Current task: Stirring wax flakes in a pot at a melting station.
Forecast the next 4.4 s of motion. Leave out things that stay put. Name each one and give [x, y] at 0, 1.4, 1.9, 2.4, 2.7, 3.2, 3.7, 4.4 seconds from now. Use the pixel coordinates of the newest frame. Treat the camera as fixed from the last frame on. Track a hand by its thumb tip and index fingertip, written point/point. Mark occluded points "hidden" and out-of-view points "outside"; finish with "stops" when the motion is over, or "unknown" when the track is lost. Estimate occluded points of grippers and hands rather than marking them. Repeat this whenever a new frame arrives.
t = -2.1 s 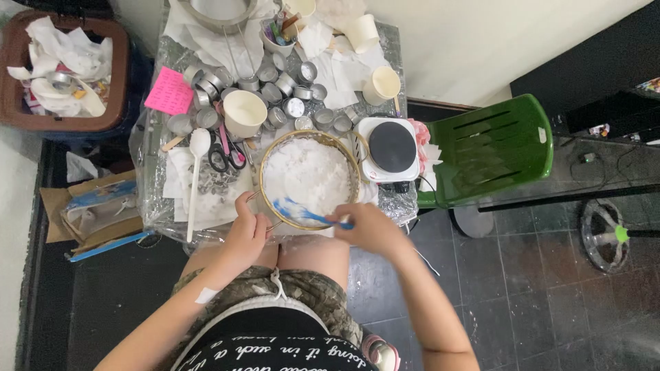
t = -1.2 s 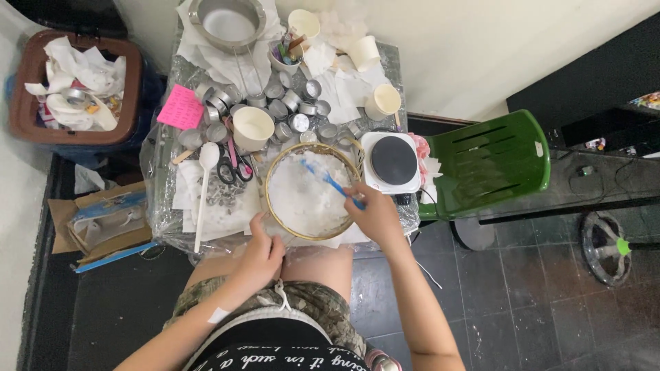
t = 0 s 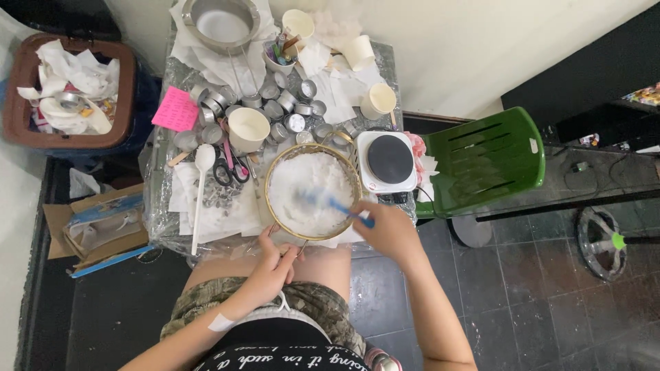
blue spatula: [335, 205] [333, 198] [318, 216] [363, 189] [345, 179] [340, 221] [318, 217] [313, 213]
left hand: [293, 249]/[276, 228] [285, 241]/[281, 239] [280, 239]/[278, 239] [302, 264]/[320, 279] [315, 254]/[323, 249] [272, 201]/[269, 207] [293, 241]/[301, 251] [248, 179]/[242, 178]
right hand: [354, 222]/[353, 214] [354, 220]/[350, 209] [342, 235]/[334, 222] [381, 208]/[379, 199] [359, 200]/[359, 189] [359, 240]/[357, 230] [332, 239]/[332, 231] [331, 233]/[331, 224]

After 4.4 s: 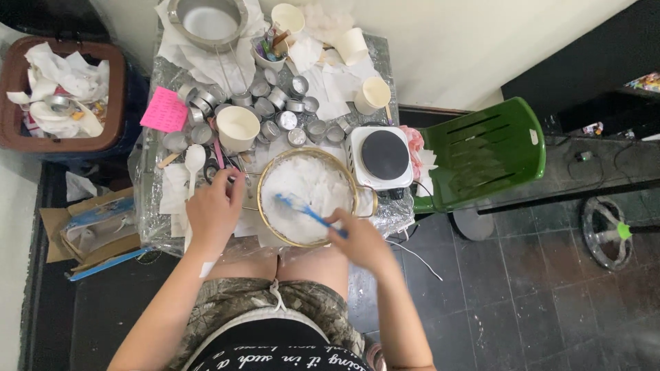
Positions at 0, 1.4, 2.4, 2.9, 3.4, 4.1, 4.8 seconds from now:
blue spatula: [309, 212] [339, 186] [291, 218] [313, 205] [343, 175] [318, 186] [343, 176]
left hand: [242, 179]/[237, 179] [252, 217]/[253, 221] [258, 227]/[260, 227] [260, 225]/[260, 226] [262, 226]/[260, 229] [264, 229]/[263, 230] [304, 245]/[300, 248]
right hand: [328, 233]/[328, 223] [345, 214]/[348, 203] [310, 235]/[308, 224] [329, 228]/[329, 219] [357, 194]/[355, 186] [332, 206]/[333, 199] [355, 198]/[360, 193]

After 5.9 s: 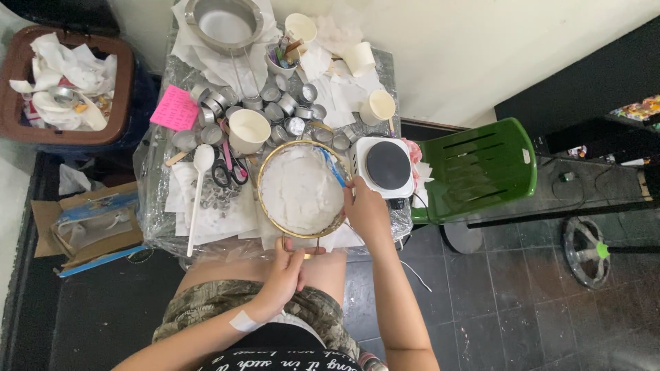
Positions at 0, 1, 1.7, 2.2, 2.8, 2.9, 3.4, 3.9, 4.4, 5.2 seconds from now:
blue spatula: [337, 173] [327, 181] [290, 209] [316, 203] [319, 219] [321, 226] [310, 228] [339, 230] [346, 190] [341, 210]
left hand: [301, 249]/[295, 247] [294, 246]/[292, 244] [293, 246]/[289, 243] [292, 246]/[292, 239] [292, 244]/[287, 243] [293, 245]/[287, 244] [293, 248]/[291, 246] [293, 246]/[289, 244] [287, 243]/[285, 241] [272, 236]/[275, 239]
right hand: [344, 189]/[348, 187] [336, 202]/[339, 195] [306, 225]/[307, 220] [328, 219]/[330, 216] [334, 238]/[337, 235] [342, 240]/[342, 236] [330, 239]/[328, 233] [360, 237]/[359, 233] [357, 219]/[361, 207] [350, 236]/[354, 228]

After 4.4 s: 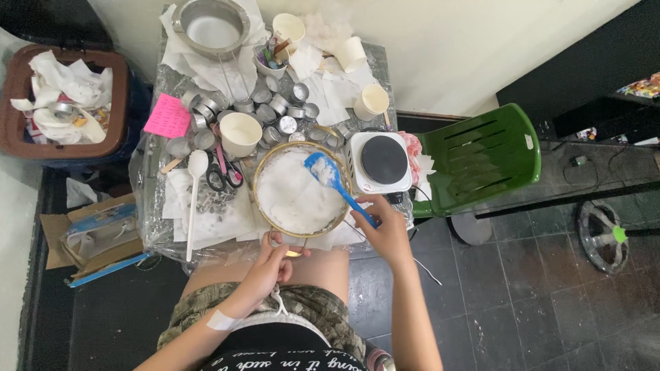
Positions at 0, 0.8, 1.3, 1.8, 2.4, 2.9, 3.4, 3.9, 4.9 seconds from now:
blue spatula: [339, 188] [336, 208] [334, 213] [329, 205] [333, 212] [342, 202] [334, 208] [345, 219] [347, 229]
white plastic spoon: [193, 200] [193, 200] [196, 196] [299, 214] [303, 210] [317, 218] [302, 205] [294, 190] [297, 200]
left hand: [284, 244]/[283, 242] [268, 237]/[272, 240] [197, 221]/[185, 214] [280, 247]/[286, 218] [276, 242]/[286, 212] [294, 243]/[300, 219] [273, 243]/[290, 208] [278, 220]/[284, 198] [284, 228]/[287, 208]
right hand: [351, 216]/[355, 203] [347, 233]/[350, 225] [345, 241]/[346, 230] [342, 237]/[342, 227] [349, 242]/[347, 237] [355, 234]/[351, 226] [348, 239]/[347, 235] [358, 235]/[347, 237] [363, 245]/[346, 246]

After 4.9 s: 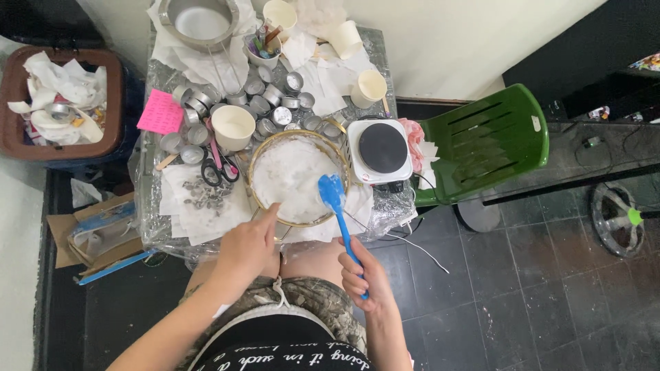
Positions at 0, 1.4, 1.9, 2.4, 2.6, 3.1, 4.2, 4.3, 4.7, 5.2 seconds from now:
blue spatula: [341, 224] [336, 217] [324, 197] [304, 208] [341, 196] [335, 201] [324, 213] [338, 206] [311, 189] [299, 200]
white plastic spoon: [289, 196] [286, 195] [267, 196] [270, 201] [272, 202] [240, 200] [224, 198] stops
left hand: [276, 226]/[278, 205] [273, 228]/[277, 204] [253, 219]/[257, 202] [247, 222]/[262, 201] [245, 227]/[262, 205] [235, 220]/[228, 198] [215, 218]/[211, 209] stops
right hand: [358, 240]/[340, 241] [350, 234]/[335, 236] [334, 223]/[336, 206] [334, 240]/[325, 229] [352, 226]/[352, 213] [349, 226]/[352, 210] [344, 224]/[344, 220] [353, 224]/[352, 218] [331, 210]/[327, 200] [319, 215]/[316, 208]

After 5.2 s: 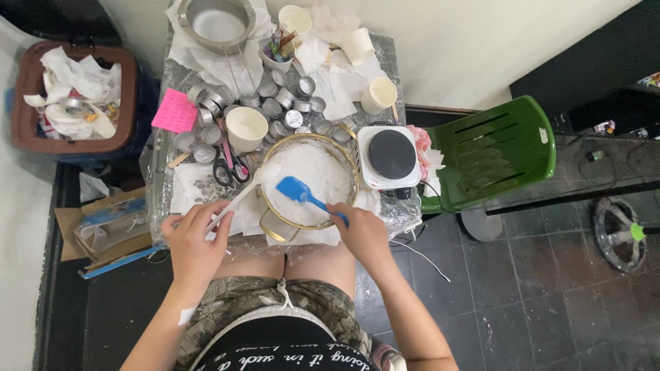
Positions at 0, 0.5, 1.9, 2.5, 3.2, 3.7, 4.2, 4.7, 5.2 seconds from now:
blue spatula: [311, 199] [355, 184] [329, 199] [324, 210] [346, 203] [353, 203] [360, 203] [350, 208] [348, 204]
white plastic spoon: [242, 195] [260, 211] [269, 214] [260, 206] [275, 170] [258, 183] [197, 183] [172, 170] [197, 163]
left hand: [232, 215]/[227, 204] [254, 229]/[252, 226] [268, 237]/[268, 221] [257, 230]/[260, 223] [295, 198]/[274, 188] [251, 209]/[248, 201] [176, 202]/[176, 194] [160, 193]/[159, 187] [217, 192]/[197, 179]
right hand: [331, 215]/[328, 207] [372, 204]/[373, 193] [350, 213]/[349, 201] [336, 234]/[340, 232] [359, 225]/[363, 217] [364, 229]/[369, 215] [367, 231]/[375, 219] [361, 237]/[368, 224] [359, 234]/[366, 220]

